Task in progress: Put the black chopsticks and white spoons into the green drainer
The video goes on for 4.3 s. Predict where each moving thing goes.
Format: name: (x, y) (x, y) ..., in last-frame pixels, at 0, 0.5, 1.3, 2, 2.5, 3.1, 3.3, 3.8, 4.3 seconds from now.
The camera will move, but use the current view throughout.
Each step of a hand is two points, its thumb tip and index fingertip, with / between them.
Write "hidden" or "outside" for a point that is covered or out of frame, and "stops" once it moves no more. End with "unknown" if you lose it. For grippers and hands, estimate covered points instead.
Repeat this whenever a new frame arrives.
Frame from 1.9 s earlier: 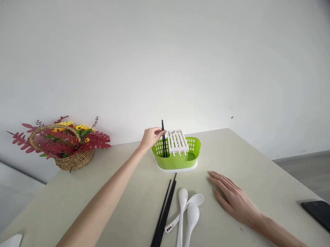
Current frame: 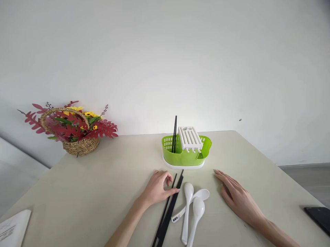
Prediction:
pair of black chopsticks: (165, 210) (164, 208) (153, 186) (148, 176) (122, 161) (131, 163) (136, 163) (148, 173) (152, 179)
left hand: (179, 191)/(171, 184) (173, 191)/(173, 183) (160, 186)/(164, 177) (158, 175)/(155, 178) (119, 157)/(132, 165) (134, 159)/(135, 172) (138, 160)/(137, 173) (149, 161)/(152, 171) (154, 165)/(156, 174)

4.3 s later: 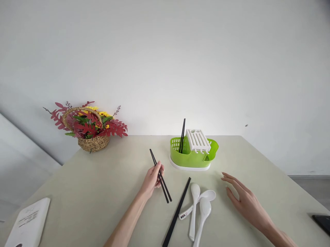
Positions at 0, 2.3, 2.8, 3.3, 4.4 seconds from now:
pair of black chopsticks: (160, 176) (187, 193) (184, 190) (166, 167) (175, 130)
left hand: (163, 162)/(164, 171) (177, 176)/(182, 183) (172, 172)/(175, 177) (157, 162)/(158, 161) (179, 125)/(176, 127)

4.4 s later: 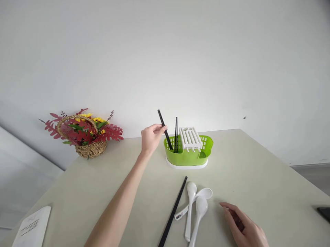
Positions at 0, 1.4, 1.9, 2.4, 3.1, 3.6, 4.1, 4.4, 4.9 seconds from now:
pair of black chopsticks: (166, 132) (176, 135) stops
pair of black chopsticks: (174, 211) (174, 211) (174, 211) (169, 210) (151, 194) stops
left hand: (169, 127)/(166, 128) (153, 146)/(155, 149) (182, 188)/(177, 189) (176, 196)/(172, 189) (160, 187)/(158, 189) (160, 187)/(157, 190) (159, 187)/(157, 191) (159, 188)/(158, 191) (159, 189)/(158, 193)

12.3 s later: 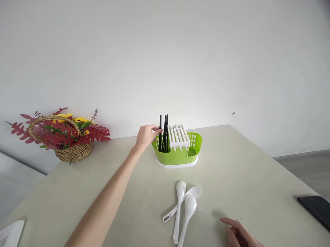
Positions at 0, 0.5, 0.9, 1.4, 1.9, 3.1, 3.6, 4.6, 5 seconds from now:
large white spoon: (187, 218) (187, 218) (187, 218) (187, 218) (187, 218) (191, 223) (157, 136) (156, 141) (157, 144)
left hand: (165, 129)/(162, 132) (144, 131)/(145, 134) (136, 160)/(140, 163) (146, 167)/(148, 173) (149, 171)/(150, 176) stops

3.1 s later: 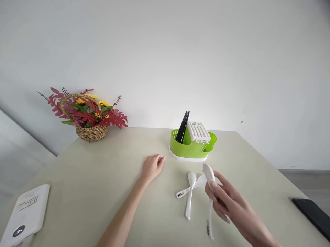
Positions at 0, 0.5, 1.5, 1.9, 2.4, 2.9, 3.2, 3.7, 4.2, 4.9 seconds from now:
large white spoon: (210, 199) (184, 125) (173, 132) (173, 135) stops
white spoon: (190, 194) (190, 194) (190, 194) (190, 194) (190, 194) (190, 194) (190, 194) (189, 193) (180, 171) (189, 132)
right hand: (211, 180)/(203, 177) (181, 121)/(182, 121) (172, 140)/(173, 135) (172, 142)/(174, 137) (177, 148)/(174, 149) (201, 180)/(191, 182) (197, 183)/(192, 185) (192, 182)/(195, 185) (184, 174)/(182, 175) (192, 133)/(187, 136)

